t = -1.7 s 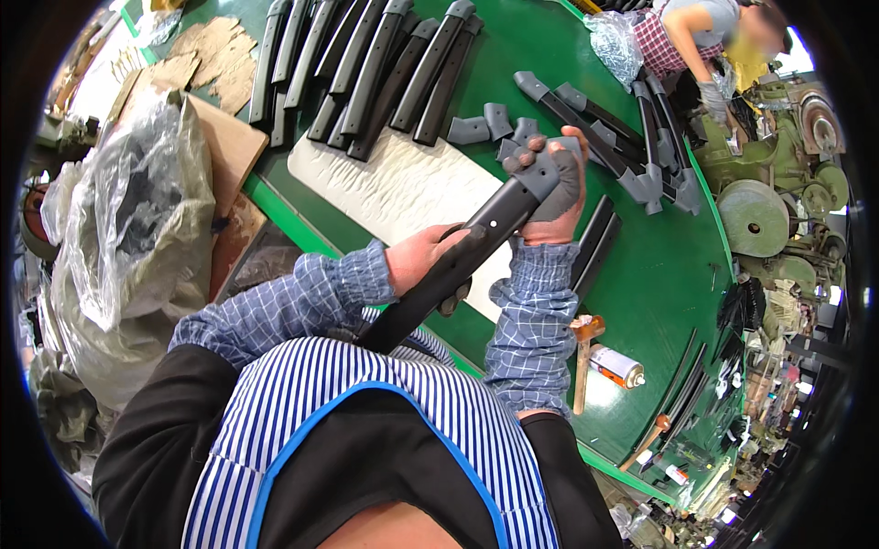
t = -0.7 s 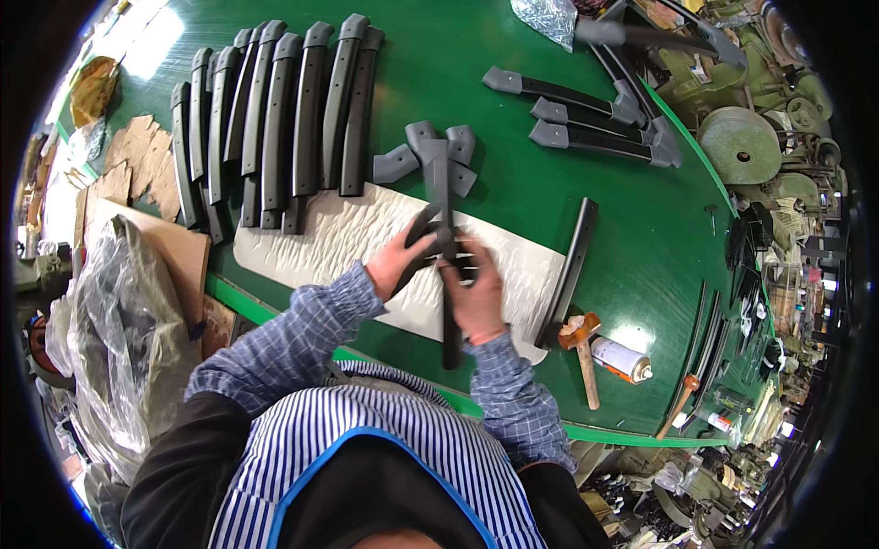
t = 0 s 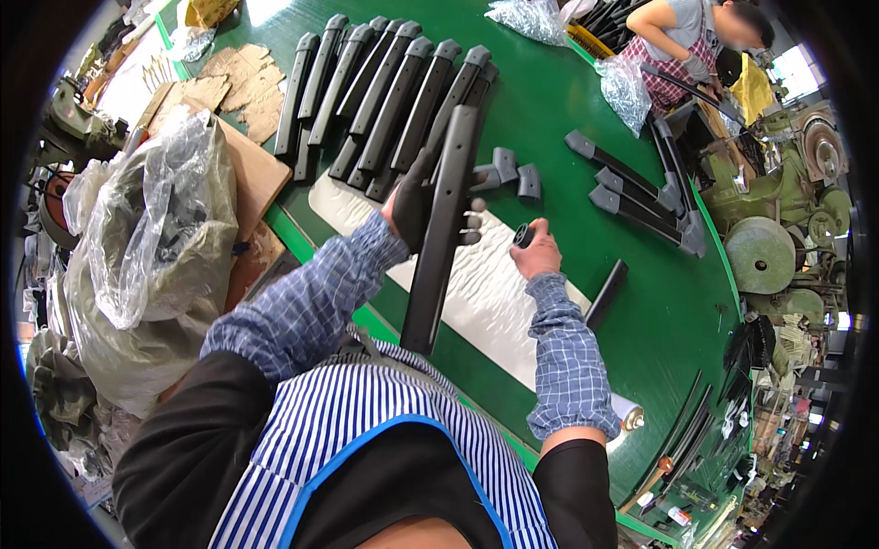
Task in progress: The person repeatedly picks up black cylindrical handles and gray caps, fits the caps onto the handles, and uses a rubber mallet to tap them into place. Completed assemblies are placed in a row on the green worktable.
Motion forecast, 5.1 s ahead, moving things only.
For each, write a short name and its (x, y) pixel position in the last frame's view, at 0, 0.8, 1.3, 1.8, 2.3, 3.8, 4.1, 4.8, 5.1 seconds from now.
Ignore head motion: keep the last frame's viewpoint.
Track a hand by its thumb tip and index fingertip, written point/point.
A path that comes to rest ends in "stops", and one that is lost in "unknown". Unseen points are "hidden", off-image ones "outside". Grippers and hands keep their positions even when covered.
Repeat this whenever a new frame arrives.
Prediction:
black handle: (442, 229) (477, 320) (462, 310) (414, 135) (419, 103) stops
gray cap: (525, 236) (578, 211) (555, 217) (457, 43) (433, 38) stops
black handle: (606, 292) (606, 292) (606, 292) (606, 292) (608, 301) (433, 240) (458, 282) (477, 311) (457, 324)
gray cap: (529, 180) (529, 180) (529, 180) (529, 180) (529, 180) (476, 408) (575, 270) (561, 212) (543, 225)
left hand: (423, 147)/(485, 178) (503, 279)/(515, 299) (487, 264)/(500, 301) (431, 99)/(420, 90) (453, 140)/(458, 126) (433, 131)/(501, 155) (469, 200)/(515, 226) (493, 254)/(515, 291) (481, 269)/(494, 292)
right hand: (518, 244)/(534, 218) (598, 186)/(603, 163) (569, 194)/(576, 178) (556, 257)/(570, 251) (590, 308)/(615, 305) (471, 417)/(466, 393) (597, 264)/(602, 252) (578, 189)/(584, 169) (562, 201)/(560, 184)

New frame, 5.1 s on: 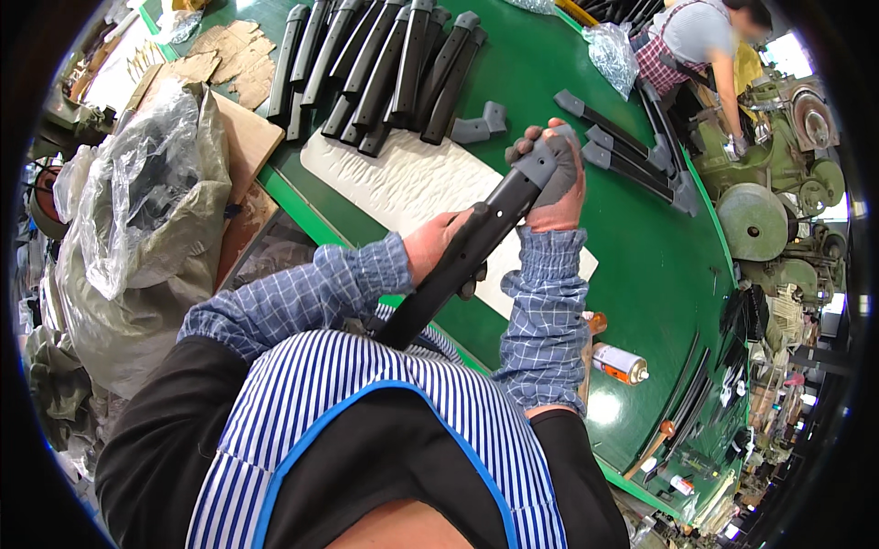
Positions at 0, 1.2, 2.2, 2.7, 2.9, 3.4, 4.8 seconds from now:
black handle: (457, 261) (488, 82) (464, 106) (464, 106) (464, 106) (496, 89) (507, 77)
gray cap: (538, 165) (507, 44) (492, 49) stops
gray cap: (494, 117) (526, 163) (489, 239) (502, 262) stops
gray cap: (468, 130) (494, 161) (464, 240) (473, 245) stops
black handle with gray cap: (453, 86) (453, 86) (453, 86) (453, 86) (453, 86) (483, 84) (490, 80)
left hand: (479, 207)/(492, 233) (473, 118)/(474, 90) (370, 368)/(352, 346) (319, 463)/(312, 458) (316, 467)/(313, 466) (318, 431)/(317, 430) (314, 392)/(310, 391)
right hand: (556, 136)/(552, 124) (493, 173)/(505, 166) (467, 252)/(479, 226) (428, 241)/(431, 219) (442, 174)/(443, 154) (461, 139)/(466, 132) (414, 109)/(416, 106)

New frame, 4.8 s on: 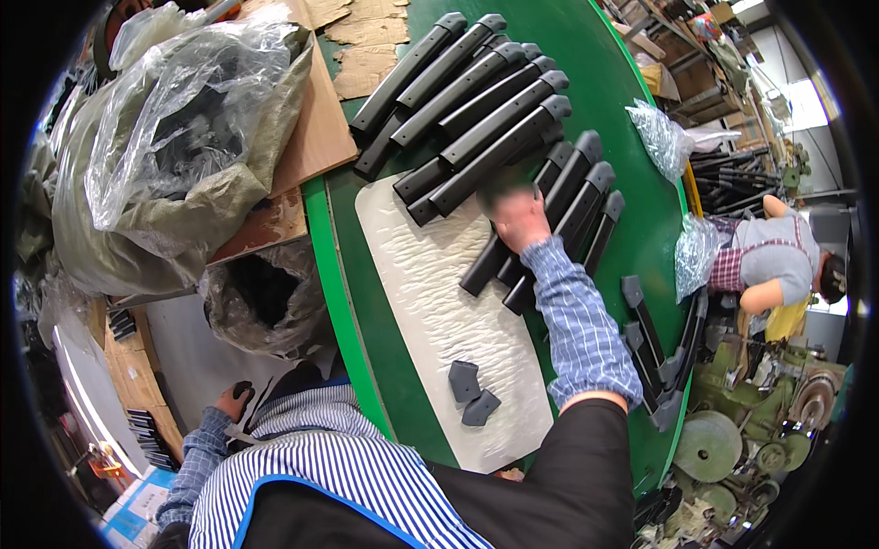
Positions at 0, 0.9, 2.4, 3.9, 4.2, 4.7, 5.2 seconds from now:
black handle with gray cap: (515, 226) (541, 213) hidden hidden hidden hidden hidden
black handle with gray cap: hidden (485, 133) (474, 105) hidden hidden hidden hidden
left hand: (251, 393)/(247, 385) (249, 399)/(248, 391) (255, 417)/(251, 413) (241, 447)/(246, 443) (222, 478)/(229, 478) (232, 486)/(242, 491) (185, 471)/(198, 477)
right hand: (497, 212)/(501, 208) (427, 178)/(434, 164) (399, 112)/(400, 105) (238, 355)/(239, 335) (195, 409)/(189, 397) (141, 335)/(136, 320) (145, 323)/(139, 306)

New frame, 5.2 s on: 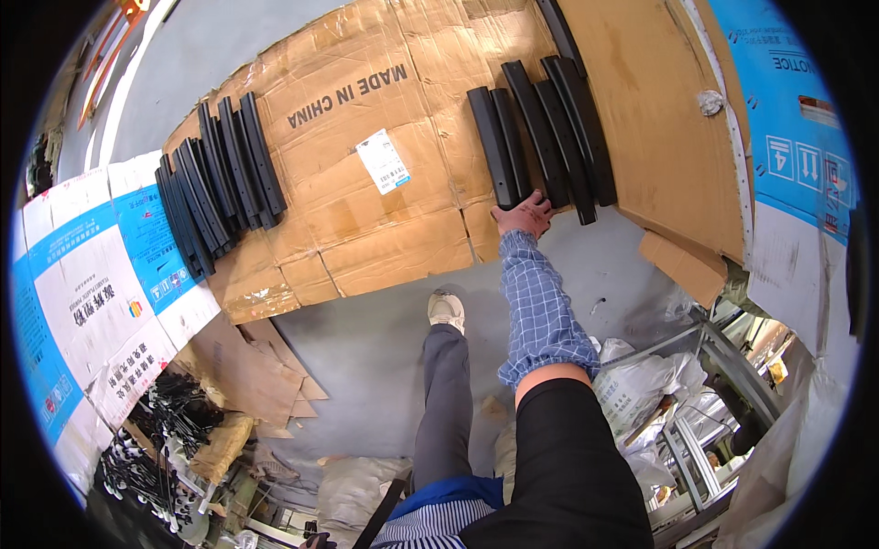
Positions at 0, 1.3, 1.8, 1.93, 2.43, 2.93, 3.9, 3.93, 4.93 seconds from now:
black handle: (492, 148) outside outside outside outside outside outside stops
black handle: (512, 144) outside outside outside outside outside stops
left hand: (330, 528)/(330, 524) outside outside outside outside outside outside outside outside
right hand: (498, 212)/(538, 193) outside outside outside outside outside outside outside outside

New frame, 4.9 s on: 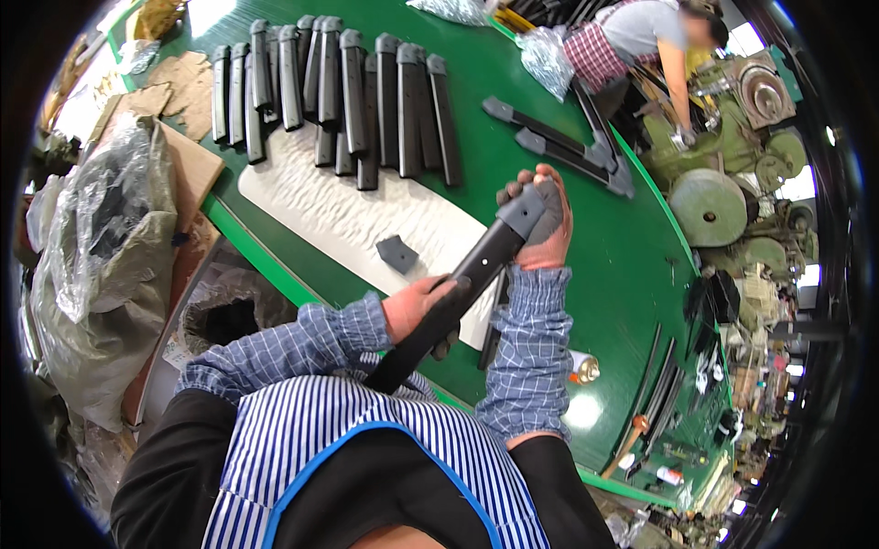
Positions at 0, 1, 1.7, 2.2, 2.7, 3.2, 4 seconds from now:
gray cap: (526, 210) hidden (392, 47) (392, 47) hidden hidden hidden
gray cap: (397, 253) (397, 253) (432, 261) (511, 290) (581, 250) (601, 241) (603, 273)
black handle: (446, 307) hidden (389, 111) (389, 111) hidden hidden hidden
black handle: (492, 336) (498, 248) (354, 223) (417, 232) (510, 224) (528, 361) (576, 437)
left hand: (461, 278)/(467, 298) (420, 145)/(423, 134) (299, 204)/(318, 199) (431, 266)/(439, 238) (493, 171)/(512, 196) (504, 182)/(543, 206) (542, 282)/(549, 310)
right hand: (544, 177)/(542, 167) (491, 259)/(523, 234) (427, 274)/(438, 244) (527, 287)/(524, 273) (602, 251)/(605, 234) (631, 228)/(627, 218) (613, 233)/(617, 216)

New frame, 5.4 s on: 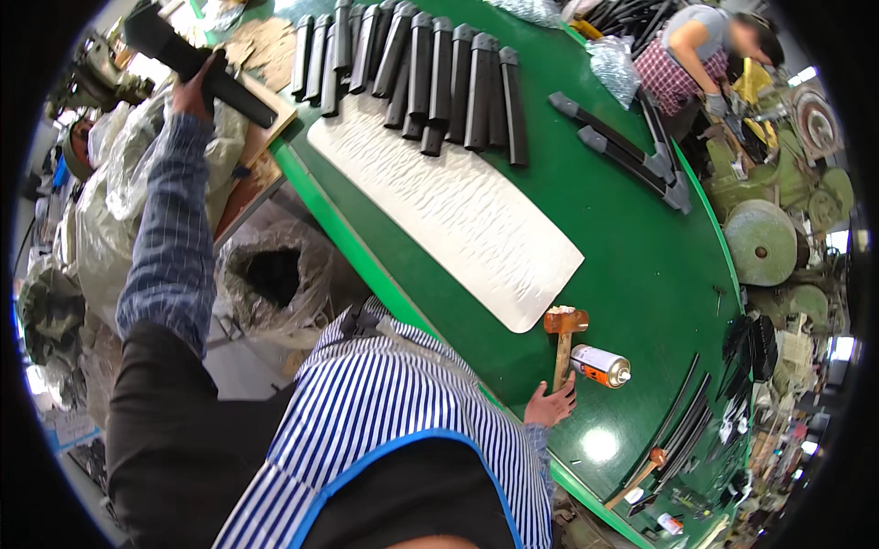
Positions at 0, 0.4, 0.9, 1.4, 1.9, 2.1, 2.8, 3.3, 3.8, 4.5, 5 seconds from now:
black handle: (514, 114) (514, 114) (514, 114) (514, 114) (514, 114) (514, 114) (514, 114) (493, 99) (496, 124) (224, 107) (252, 92)
gray cap: (508, 56) (508, 56) (508, 56) (508, 56) (508, 56) (508, 56) (508, 56) (506, 55) (547, 81) (210, 66) (262, 61)
gray cap: (148, 30) (198, 52) (224, 61) (216, 59) (220, 63) (218, 70) (509, 291) hidden hidden hidden hidden
black handle: (220, 82) (226, 105) (231, 105) (229, 102) (229, 104) (226, 105) (557, 233) stops
orange rubber mallet with wooden handle: (563, 346) (522, 289) outside hidden (147, 17) (187, 30) (605, 189) (505, 95) (525, 110) (279, 61) (172, 31)
left hand: (213, 60)/(211, 53) (232, 86)/(228, 80) (243, 97)/(237, 96) (240, 90)/(236, 90) (240, 94)/(236, 91) (240, 96)/(235, 94) (545, 243)/(550, 240) (470, 138)/(480, 129) (499, 121)/(505, 115) (236, 94)/(229, 89) (266, 89)/(259, 86)
right hand: (544, 385)/(573, 378) (504, 327)/(514, 333) (207, 9)/outside unknown

